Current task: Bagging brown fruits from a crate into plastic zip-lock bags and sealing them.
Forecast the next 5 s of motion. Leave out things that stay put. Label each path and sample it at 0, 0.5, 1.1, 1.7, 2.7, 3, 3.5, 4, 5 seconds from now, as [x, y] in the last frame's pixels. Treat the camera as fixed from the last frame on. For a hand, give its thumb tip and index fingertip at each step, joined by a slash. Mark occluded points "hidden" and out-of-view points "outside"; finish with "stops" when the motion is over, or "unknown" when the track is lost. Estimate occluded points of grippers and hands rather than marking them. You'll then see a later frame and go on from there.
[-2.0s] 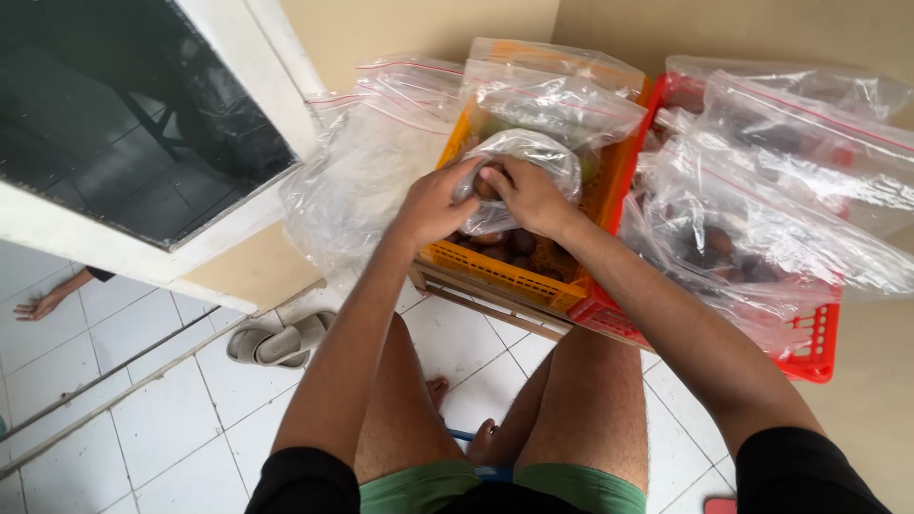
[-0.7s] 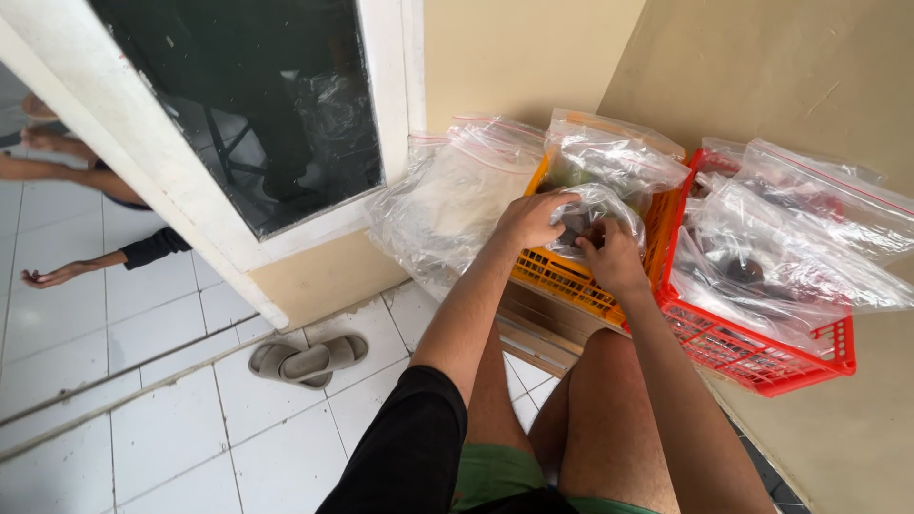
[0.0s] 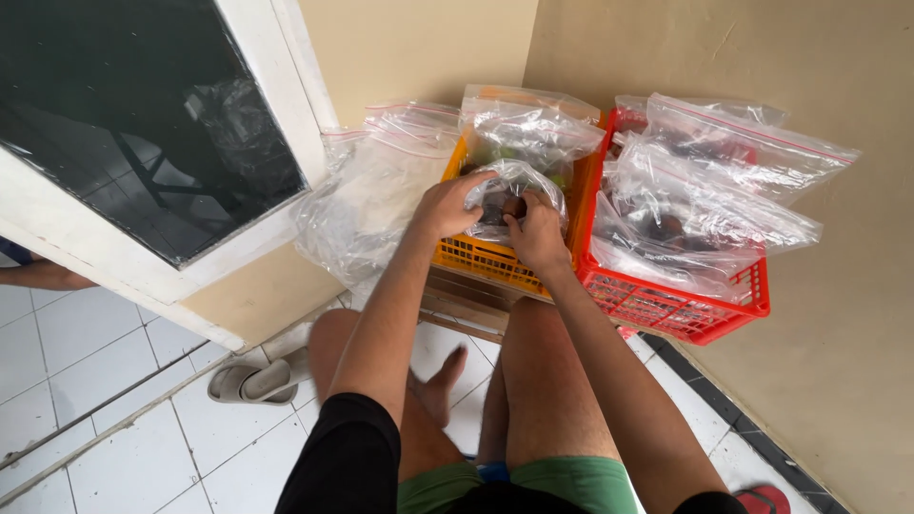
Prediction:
brown oval fruit: [513, 208] [495, 206] [487, 206] hidden hidden hidden hidden hidden hidden
brown oval fruit: hidden hidden hidden hidden [524, 191] [490, 182] [484, 190] [489, 187] [483, 195]
left hand: [475, 211]/[497, 174] [472, 204]/[493, 162] [475, 207]/[492, 154] [479, 201]/[488, 149] [475, 201]/[486, 151] [474, 202]/[483, 151] [473, 202]/[486, 143] stops
right hand: [508, 213]/[522, 195] [494, 210]/[504, 207] [481, 213]/[481, 198] [509, 193]/[506, 199] [528, 199]/[513, 185] [484, 187]/[487, 170] [479, 201]/[479, 182] [477, 203]/[479, 185] [483, 223]/[494, 204]

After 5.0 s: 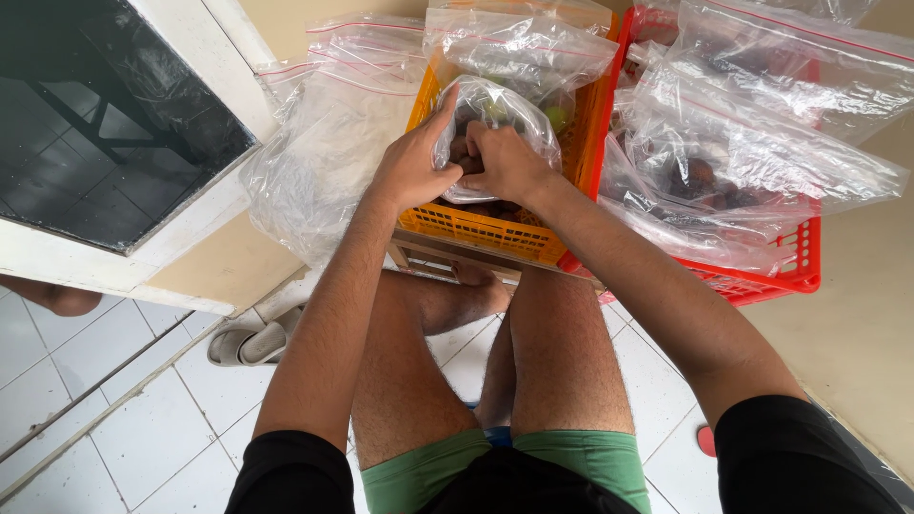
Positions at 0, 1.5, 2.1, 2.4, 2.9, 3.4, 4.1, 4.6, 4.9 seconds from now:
brown oval fruit: hidden hidden hidden hidden [527, 206] [527, 203] [482, 154] [467, 158] [466, 161]
right hand: [465, 184]/[477, 160] [466, 184]/[468, 142] [476, 183]/[457, 142] [483, 170]/[460, 154] [525, 170]/[535, 184] [546, 195]/[541, 198] [482, 167]/[477, 144] [476, 173]/[466, 149] [523, 175]/[524, 181]

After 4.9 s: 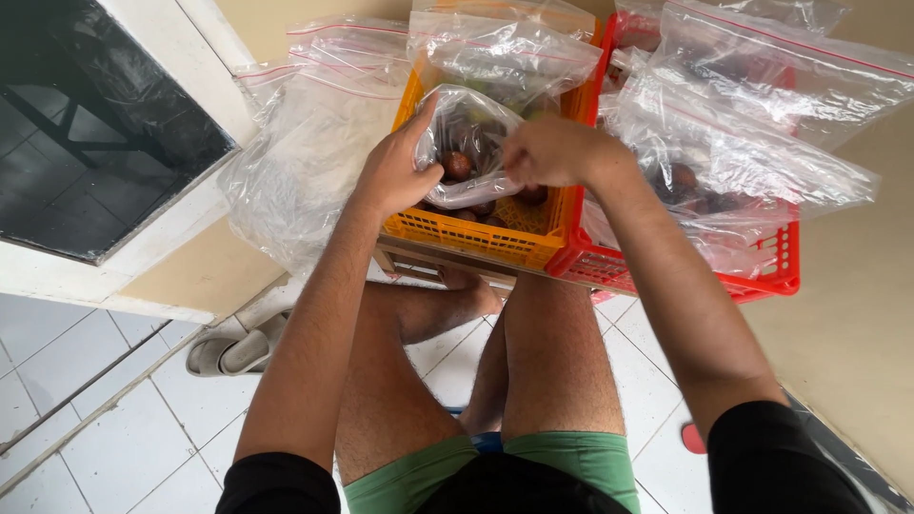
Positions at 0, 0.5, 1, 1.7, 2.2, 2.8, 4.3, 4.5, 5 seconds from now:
brown oval fruit: [531, 193] [528, 204] [470, 173] [471, 177] [460, 182] stops
brown oval fruit: hidden hidden hidden hidden hidden [494, 222] [497, 220] [505, 212] [473, 146]
right hand: [510, 180]/[511, 186] [529, 222]/[516, 201] [471, 195]/[462, 163] [470, 191]/[469, 173] [464, 197]/[468, 181] [478, 156]/[474, 160] [500, 245]/[480, 223] [515, 234]/[507, 227] [476, 169]/[457, 132]

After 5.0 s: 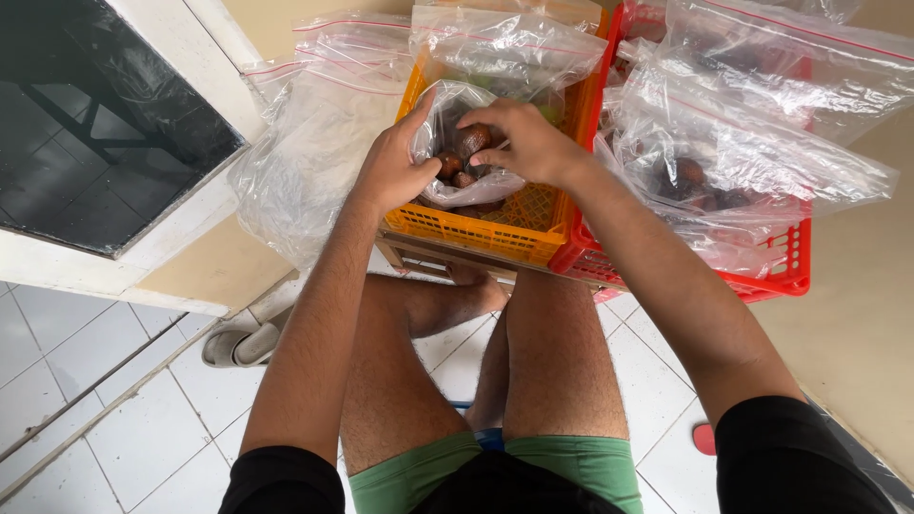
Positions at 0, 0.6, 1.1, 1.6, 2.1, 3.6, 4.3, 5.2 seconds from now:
brown oval fruit: [474, 141] [472, 149] [472, 154] [475, 153] [478, 155] [486, 129] [488, 107] [481, 129]
left hand: [432, 162]/[434, 85] [433, 170]/[437, 90] [429, 172]/[436, 88] [451, 158]/[455, 103] [444, 139]/[459, 96] [423, 113]/[417, 57] [442, 180]/[458, 87] [435, 169]/[454, 79]
right hand: [477, 165]/[458, 127] [478, 161]/[469, 134] [483, 165]/[471, 144] [487, 163]/[472, 142] [488, 160]/[476, 144] [483, 151]/[462, 91] [478, 124]/[477, 99] [475, 147]/[469, 125]

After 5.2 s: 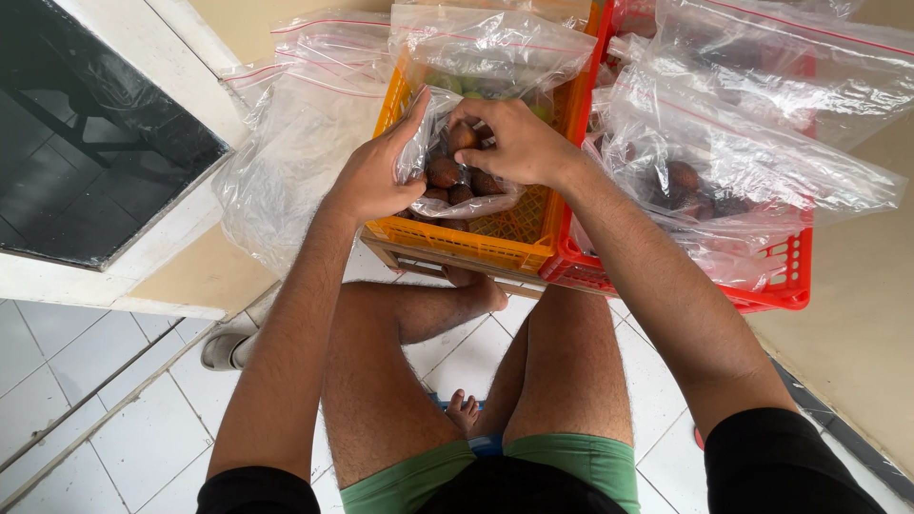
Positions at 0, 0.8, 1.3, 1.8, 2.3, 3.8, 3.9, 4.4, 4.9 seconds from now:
clear zip-lock bag with red seal: [460, 158] [455, 150] [453, 152] [462, 156] [460, 157] [584, 159] [648, 167] [693, 183] [754, 191]
brown oval fruit: [463, 138] [471, 157] [485, 178] [485, 178] [485, 178] hidden hidden hidden hidden
left hand: [415, 181]/[431, 88] [414, 180]/[428, 84] [413, 181]/[427, 87] [413, 182]/[425, 86] [411, 185]/[419, 89] [456, 105]/[469, 96] [521, 77]/[536, 77] [533, 125]/[557, 117] [650, 111]/[651, 85]
right hand: [456, 158]/[450, 134] [474, 175]/[459, 151] [484, 179]/[464, 168] [503, 126]/[501, 92] [502, 150]/[500, 127] [706, 150]/[701, 93] [816, 151]/[797, 89] [904, 168]/[863, 127] outside

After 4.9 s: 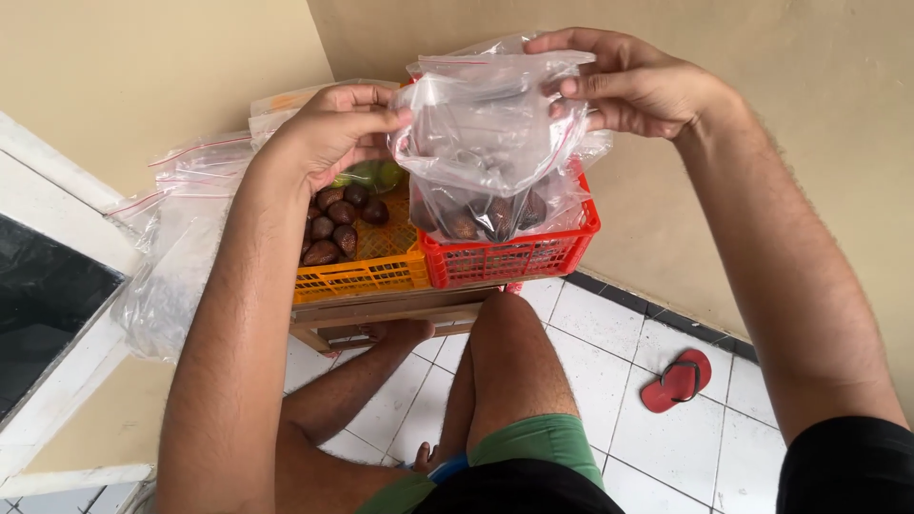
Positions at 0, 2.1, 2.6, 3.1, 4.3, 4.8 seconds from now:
clear zip-lock bag with red seal: [488, 148] hidden [493, 118] [497, 118] [485, 118] [517, 144]

